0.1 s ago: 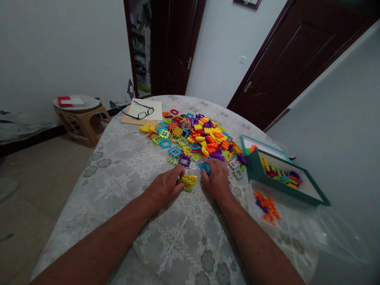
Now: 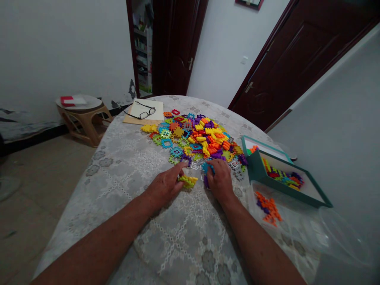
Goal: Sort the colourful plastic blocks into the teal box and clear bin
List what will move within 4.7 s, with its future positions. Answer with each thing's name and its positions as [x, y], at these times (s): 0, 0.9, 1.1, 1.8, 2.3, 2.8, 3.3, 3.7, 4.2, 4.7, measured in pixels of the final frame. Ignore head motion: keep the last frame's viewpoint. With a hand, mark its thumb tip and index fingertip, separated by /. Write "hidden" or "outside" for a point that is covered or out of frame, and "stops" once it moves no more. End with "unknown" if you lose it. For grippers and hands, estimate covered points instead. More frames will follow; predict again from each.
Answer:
blue square block: [208, 169] [210, 164] [212, 164] [192, 174] hidden hidden hidden hidden hidden hidden
left hand: [180, 182]/[188, 170] [181, 183]/[187, 176] [181, 183]/[187, 177] [179, 183]/[186, 178] [183, 183]/[187, 178] [183, 184]/[188, 177] [182, 185]/[189, 176] [178, 186]/[188, 172] stops
right hand: [210, 168]/[206, 162] [212, 172]/[207, 162] [215, 171]/[213, 165] [200, 174]/[196, 170] [211, 174]/[207, 169] [217, 176]/[215, 175] [214, 169]/[210, 167] [196, 178]/[191, 175] [190, 186]/[187, 175] [193, 187]/[189, 171]

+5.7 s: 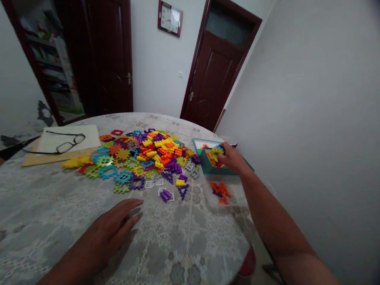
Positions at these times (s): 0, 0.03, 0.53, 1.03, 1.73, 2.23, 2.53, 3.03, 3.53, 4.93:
stack of green, yellow and blue square blocks: [217, 153] [219, 155] [217, 162] [220, 163] hidden hidden hidden hidden hidden hidden
left hand: [138, 219]/[142, 206] [137, 218]/[142, 206] [134, 215]/[138, 207] [133, 218]/[139, 209] [118, 213]/[125, 202] [121, 195]/[125, 177] [136, 197]/[140, 185] [138, 211]/[147, 192] [126, 197]/[128, 187] [121, 199]/[122, 192]
right hand: [218, 156]/[216, 149] [220, 156]/[218, 150] [217, 166]/[213, 165] [216, 164]/[220, 168] [164, 201]/[163, 196] [171, 192]/[166, 191] [165, 194]/[159, 190] [152, 214]/[149, 200] [160, 193]/[158, 194] [147, 212]/[146, 210]

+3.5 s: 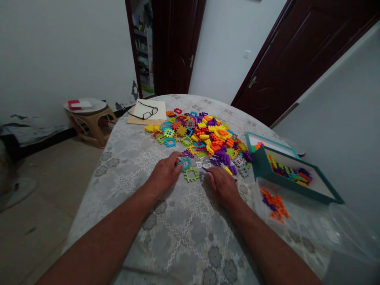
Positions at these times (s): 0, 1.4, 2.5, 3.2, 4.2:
stack of green, purple and blue square blocks: hidden [182, 162] [194, 171] [185, 167] [186, 167]
bunch of purple triangle blocks: hidden hidden hidden [229, 180] [231, 173]
left hand: [182, 165]/[184, 157] [179, 165]/[180, 160] [192, 176]/[192, 173] [183, 171]/[186, 170] [182, 170]/[185, 168]
right hand: [209, 174]/[206, 174] [194, 185]/[194, 183] [213, 175]/[207, 168] [236, 174]/[229, 172] [230, 176]/[228, 168]

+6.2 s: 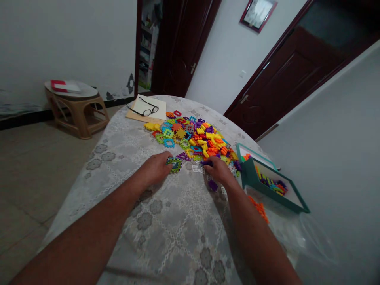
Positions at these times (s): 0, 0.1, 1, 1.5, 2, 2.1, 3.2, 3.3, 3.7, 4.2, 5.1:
stack of green, purple and blue square blocks: [174, 165] [174, 165] [171, 160] [170, 159] [168, 154] [168, 155] [178, 163] [178, 163] [182, 167] [182, 168] [187, 169]
bunch of purple triangle blocks: [207, 163] [206, 164] [280, 202] [258, 210] [258, 210] [258, 210] hidden hidden hidden hidden hidden
purple triangle block: [183, 157] [183, 157] [183, 157] [183, 157] [183, 157] [180, 157] [261, 203] hidden hidden hidden hidden
yellow ridged block: [225, 177] [225, 177] [225, 177] [225, 177] [225, 177] [225, 177] [225, 177] [225, 177] [226, 177] [226, 175] [260, 145]
purple ridged block: [213, 185] [213, 185] [213, 185] [213, 185] [213, 185] [213, 185] [213, 185] [213, 185] [213, 185] [213, 185] [256, 143]
left hand: [171, 165]/[173, 163] [170, 165]/[172, 163] [170, 162]/[169, 158] [168, 159]/[167, 157] [166, 156]/[166, 151] [167, 156]/[166, 151] [177, 165]/[177, 160] [177, 165]/[177, 160] [181, 169]/[181, 163] [180, 170]/[182, 165] [185, 171]/[186, 166]
right hand: [206, 167]/[205, 164] [205, 167]/[204, 164] [270, 200]/[277, 208] [271, 199]/[266, 197] [201, 169]/[194, 161] [189, 160]/[181, 153] [265, 201]/[262, 201] [263, 199]/[259, 198] [229, 181]/[226, 175] [224, 177]/[226, 173] [254, 148]/[253, 144]

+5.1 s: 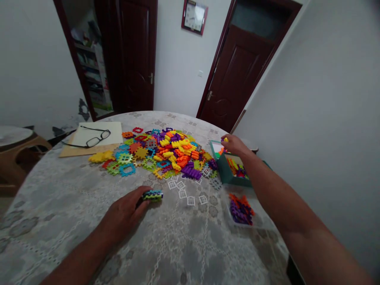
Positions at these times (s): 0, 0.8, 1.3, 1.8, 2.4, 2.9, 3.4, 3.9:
bunch of purple ridged blocks: [191, 171] [191, 171] [190, 171] [187, 170] [196, 166] [207, 158] [216, 150] [217, 150]
right hand: [222, 144]/[221, 141] [211, 152]/[208, 151] [197, 176]/[195, 175] [186, 174]/[187, 172] [196, 172]/[195, 169] unknown

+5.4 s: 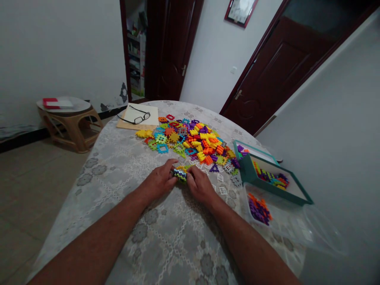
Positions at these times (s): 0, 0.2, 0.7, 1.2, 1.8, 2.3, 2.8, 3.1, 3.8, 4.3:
stack of green, purple and blue square blocks: [180, 174] [179, 175] [179, 175] [179, 174] [181, 174] [186, 182] [200, 190] [274, 158] hidden hidden
lime green triangle blocks: hidden hidden [190, 169] [188, 171] [246, 184] [255, 199] stops
left hand: [176, 178]/[180, 165] [176, 178]/[181, 170] [177, 179]/[179, 177] [179, 180]/[180, 175] [181, 178]/[181, 173] [185, 185]/[186, 174] unknown
right hand: [188, 174]/[186, 176] [187, 178]/[185, 180] [200, 171]/[195, 163] [192, 175]/[190, 168] [252, 189]/[251, 183] [219, 197]/[217, 184] [204, 192]/[204, 187] [274, 161]/[276, 158] unknown

